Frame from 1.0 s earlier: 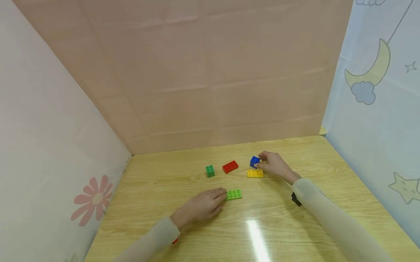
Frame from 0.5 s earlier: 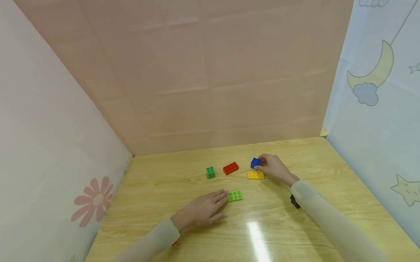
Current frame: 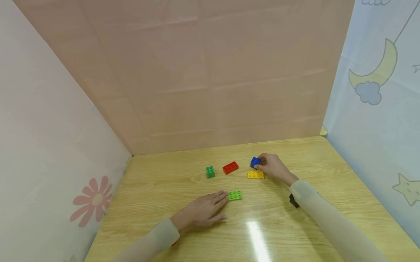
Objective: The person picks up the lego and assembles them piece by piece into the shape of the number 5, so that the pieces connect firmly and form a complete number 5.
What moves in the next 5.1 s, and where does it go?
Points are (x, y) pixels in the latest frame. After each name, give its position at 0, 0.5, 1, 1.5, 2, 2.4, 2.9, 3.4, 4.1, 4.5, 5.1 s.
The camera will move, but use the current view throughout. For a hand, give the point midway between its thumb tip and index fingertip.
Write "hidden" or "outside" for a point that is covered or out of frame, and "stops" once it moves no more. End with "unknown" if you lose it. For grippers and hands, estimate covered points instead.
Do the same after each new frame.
blue square lego brick: (255, 162) (255, 163) (256, 160) (254, 161) (251, 163) (247, 168) (244, 175) (240, 181) (237, 190) stops
right hand: (261, 165) (261, 164) (261, 161) (259, 163) (256, 165) (252, 169) (249, 177) (245, 183) (242, 191) stops

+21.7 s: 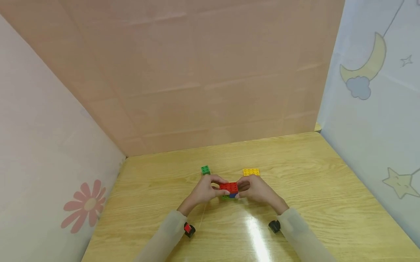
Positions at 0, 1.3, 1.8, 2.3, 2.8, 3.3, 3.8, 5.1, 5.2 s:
left hand: (233, 191) (236, 190) (240, 191) (239, 191) (241, 189) (243, 190) (243, 190) (220, 172) (216, 170)

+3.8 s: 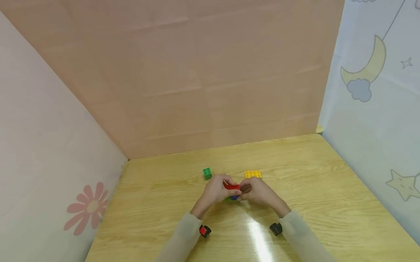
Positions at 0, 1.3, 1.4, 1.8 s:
left hand: (243, 192) (220, 174) (216, 173) (209, 171)

